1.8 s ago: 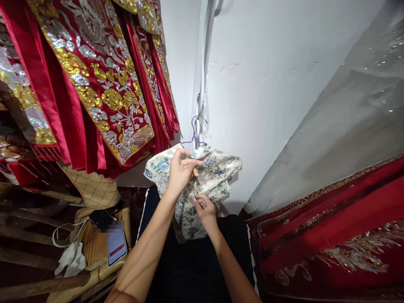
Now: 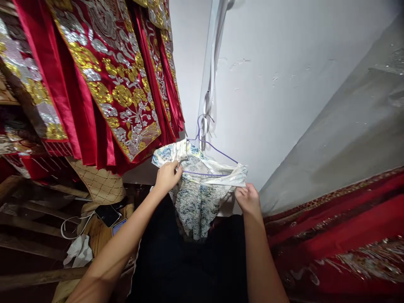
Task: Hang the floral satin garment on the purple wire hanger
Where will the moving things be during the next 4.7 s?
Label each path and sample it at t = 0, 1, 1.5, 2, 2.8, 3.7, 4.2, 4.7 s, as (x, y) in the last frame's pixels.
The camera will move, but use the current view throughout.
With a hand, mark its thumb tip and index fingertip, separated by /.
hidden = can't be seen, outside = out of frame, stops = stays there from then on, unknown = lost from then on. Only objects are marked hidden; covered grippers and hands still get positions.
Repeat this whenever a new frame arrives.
floral satin garment: (199, 185) (187, 205) (204, 208) (214, 239) (189, 193) (199, 199) (212, 185) (205, 185)
purple wire hanger: (201, 151) (203, 148) (203, 148) (203, 148) (203, 148) (210, 148) (200, 141) (202, 142)
left hand: (181, 168)/(179, 171) (167, 183)/(165, 178) (226, 236)/(235, 228) unknown
right hand: (243, 183)/(250, 188) (210, 196)/(207, 192) unknown

